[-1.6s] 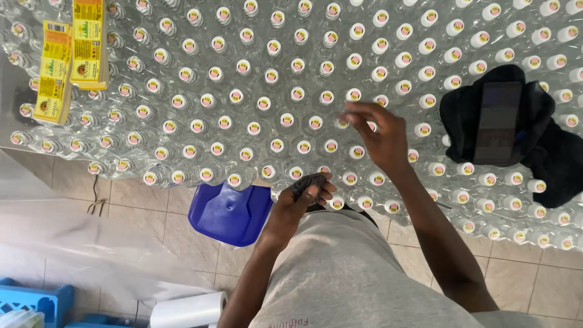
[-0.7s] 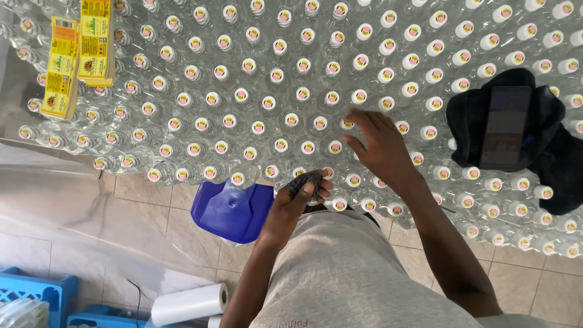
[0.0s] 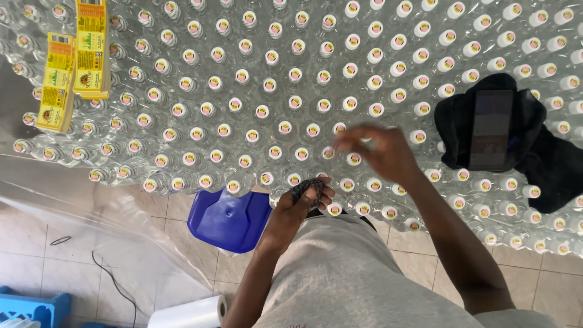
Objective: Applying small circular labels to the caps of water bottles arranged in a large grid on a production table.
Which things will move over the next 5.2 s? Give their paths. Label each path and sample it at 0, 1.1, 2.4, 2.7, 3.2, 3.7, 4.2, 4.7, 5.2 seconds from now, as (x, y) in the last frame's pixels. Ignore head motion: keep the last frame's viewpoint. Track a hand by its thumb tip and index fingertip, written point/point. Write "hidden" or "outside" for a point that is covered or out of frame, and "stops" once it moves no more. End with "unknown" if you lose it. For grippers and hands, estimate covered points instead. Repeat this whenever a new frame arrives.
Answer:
stack of dark patterned cap seals: (308, 190) (304, 188) (289, 195) (292, 192) (302, 184) (309, 188) (283, 195) (284, 195) (296, 186)
left hand: (312, 190)/(327, 182) (306, 189)/(321, 179) (290, 193)/(307, 183) (296, 190)/(311, 181) (304, 183)/(320, 173) (311, 183)/(327, 178) (284, 192)/(299, 181) (285, 190)/(300, 180) (295, 183)/(313, 173)
right hand: (340, 145)/(336, 134) (351, 113)/(343, 97) (353, 62)/(347, 54) (350, 77)/(354, 68) (345, 97)/(343, 79) (321, 178)/(311, 164) (349, 31)/(344, 20) (346, 54)/(351, 20) (334, 102)/(332, 85)

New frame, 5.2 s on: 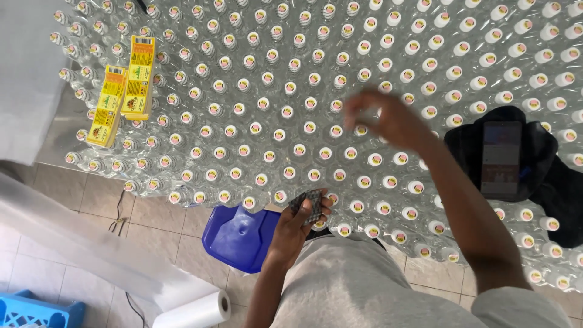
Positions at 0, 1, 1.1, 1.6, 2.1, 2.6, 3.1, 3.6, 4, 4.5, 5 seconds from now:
stack of dark patterned cap seals: (308, 204) (294, 212) (292, 212) (293, 211) (303, 206) (321, 201) (290, 213) (287, 210) (291, 207) (321, 196) (304, 202)
left hand: (307, 201)/(324, 193) (294, 208)/(308, 197) (291, 209)/(306, 199) (293, 207)/(308, 197) (304, 201)/(319, 193) (326, 197)/(340, 199) (289, 209)/(304, 198) (283, 207)/(298, 196) (289, 204)/(303, 194) (321, 187)/(338, 186) (303, 196)/(318, 187)
right hand: (345, 128)/(343, 113) (368, 24)/(360, 15) (366, 31)/(360, 24) (358, 59)/(364, 31) (358, 73)/(356, 51) (331, 190)/(318, 179) outside (366, 30)/(367, 22) (367, 37)/(362, 9) (324, 188)/(315, 178) (341, 75)/(341, 80)

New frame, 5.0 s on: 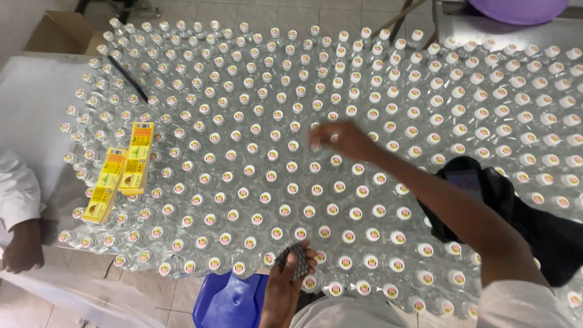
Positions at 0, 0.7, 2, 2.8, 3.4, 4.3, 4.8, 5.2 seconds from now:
stack of dark patterned cap seals: (293, 261) (276, 272) (273, 270) (301, 280) (414, 202) outside outside (533, 316)
smartphone: (466, 190) (466, 190) (466, 190) (476, 212) (543, 234) outside outside outside
black cloth: (508, 210) (508, 210) (508, 210) (508, 210) (485, 208) outside outside outside
left hand: (292, 254)/(306, 243) (270, 267)/(285, 254) (269, 265)/(283, 253) (300, 275)/(316, 269) (428, 195)/(423, 199) outside outside (545, 313)/(527, 296)
right hand: (314, 144)/(315, 147) (339, 73)/(334, 69) (335, 87)/(333, 69) (449, 211)/(510, 188) (494, 223)/(554, 203) outside outside outside

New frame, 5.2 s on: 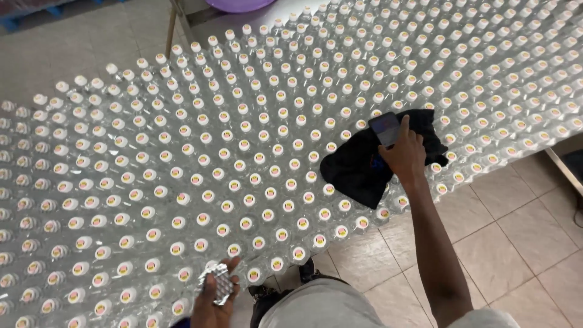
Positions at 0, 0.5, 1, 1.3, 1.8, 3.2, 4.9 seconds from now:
stack of dark patterned cap seals: (216, 282) (226, 302) outside outside outside outside outside
left hand: (210, 279)/(226, 263) (220, 298)/(234, 281) outside outside outside outside outside
right hand: (379, 147)/(409, 115) (221, 310)/(205, 286) outside outside outside outside unknown

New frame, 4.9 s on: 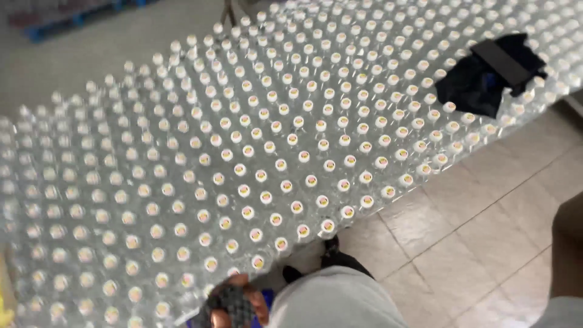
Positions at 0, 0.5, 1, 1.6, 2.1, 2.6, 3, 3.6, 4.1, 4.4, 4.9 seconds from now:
stack of dark patterned cap seals: (230, 305) (258, 267) (283, 223) (292, 250) (270, 272) (247, 289) (243, 291) (250, 284) (255, 276) (264, 270) (258, 279)
left hand: (220, 309)/(243, 276) (256, 264)/(274, 239) (281, 219)/(296, 199) (299, 247)/(312, 249) (270, 267)/(286, 258) (244, 284)/(257, 266) (243, 285)/(257, 266) (247, 279)/(261, 261) (251, 272)/(265, 254) (262, 262)/(281, 251) (255, 276)/(269, 260)

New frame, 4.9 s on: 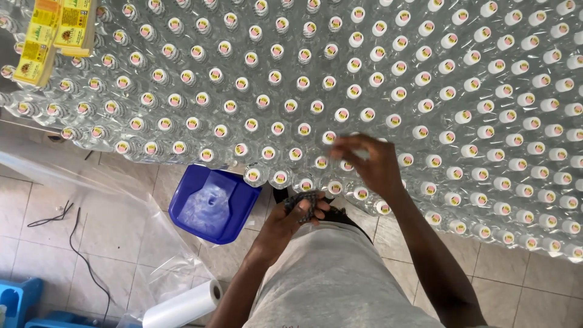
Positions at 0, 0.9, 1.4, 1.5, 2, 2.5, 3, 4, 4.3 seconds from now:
stack of dark patterned cap seals: (303, 204) (285, 197) (314, 196) (315, 195) (304, 193) (295, 191) (298, 188) (343, 195) (356, 189)
left hand: (305, 201)/(322, 196) (286, 192)/(306, 186) (317, 190)/(337, 191) (322, 191)/(340, 193) (306, 189)/(324, 183) (297, 187)/(314, 180) (301, 185)/(317, 177) (349, 192)/(364, 186) (361, 189)/(374, 180)
right hand: (333, 156)/(332, 142) (329, 145)/(329, 129) (321, 203)/(318, 179) (325, 196)/(321, 179) (342, 125)/(341, 112) (342, 117)/(342, 108) (342, 124)/(347, 115) (359, 193)/(353, 173) (387, 137)/(378, 127)

